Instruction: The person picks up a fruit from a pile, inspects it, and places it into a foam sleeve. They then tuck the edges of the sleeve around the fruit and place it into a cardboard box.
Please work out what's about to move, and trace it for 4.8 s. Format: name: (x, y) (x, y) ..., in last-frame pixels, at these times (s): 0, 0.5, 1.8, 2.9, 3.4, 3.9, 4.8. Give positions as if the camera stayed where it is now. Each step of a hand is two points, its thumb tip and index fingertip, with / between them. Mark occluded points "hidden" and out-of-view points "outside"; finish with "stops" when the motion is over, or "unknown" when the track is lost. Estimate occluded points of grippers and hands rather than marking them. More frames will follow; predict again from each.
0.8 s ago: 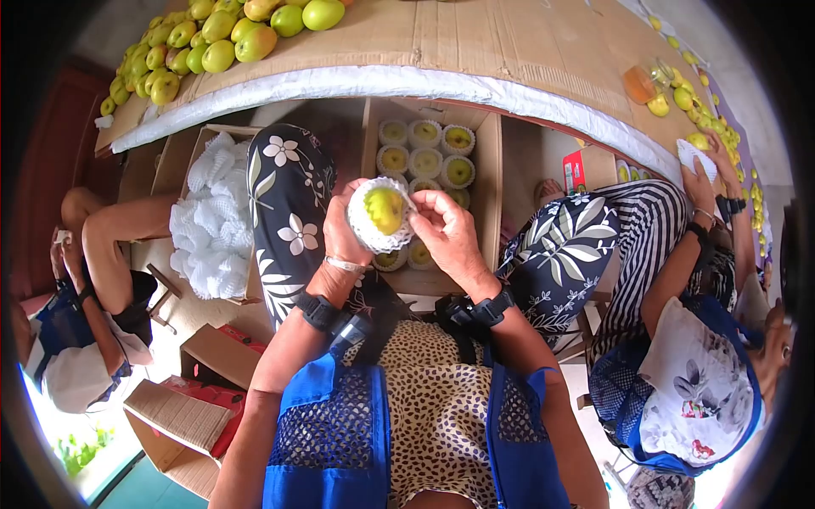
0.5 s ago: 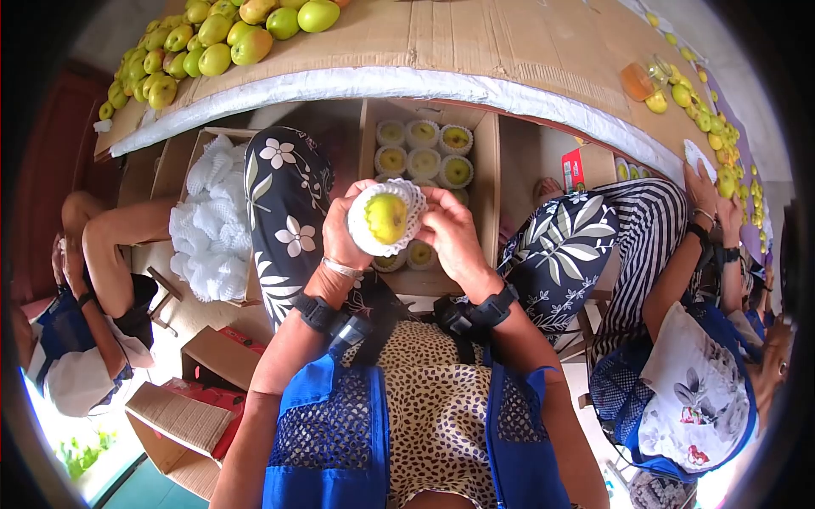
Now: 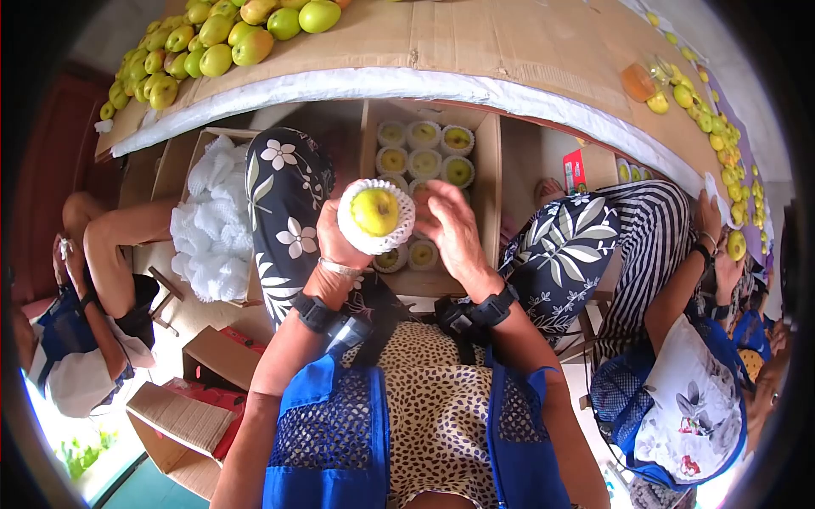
yellow-green apple in white foam sleeve: (376, 214) (397, 219) (392, 231) (390, 207) (398, 211) (456, 205) (457, 200)
left hand: (337, 200)/(369, 182) (368, 193)/(389, 190) (385, 211)/(391, 203) (385, 205)/(374, 194) (392, 208)/(378, 194) (377, 208)/(373, 195) (392, 206)/(393, 194)
right hand: (432, 202)/(429, 184) (383, 249)/(416, 181) (397, 227)/(393, 213) (404, 212)/(397, 209) (406, 213)/(402, 209) (457, 201)/(458, 207) (461, 197)/(454, 199)

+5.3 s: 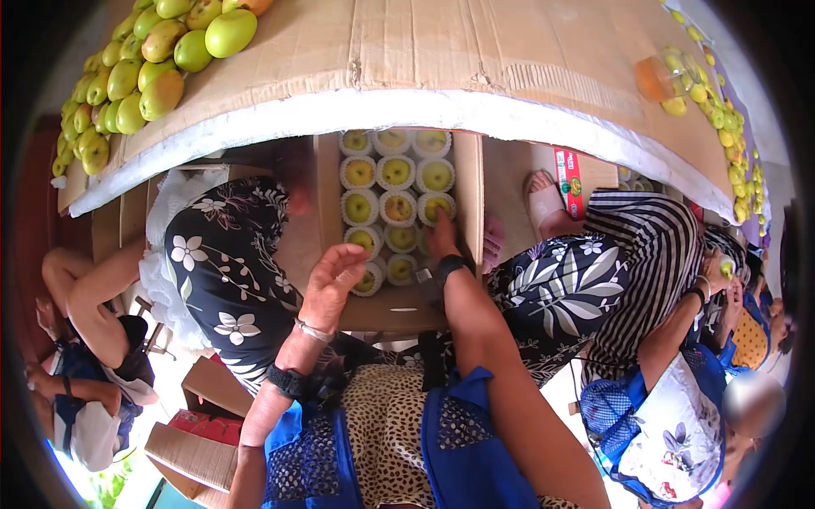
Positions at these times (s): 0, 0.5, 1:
right hand: (426, 216)/(436, 206) (439, 211)/(444, 214) (442, 211)/(436, 212)

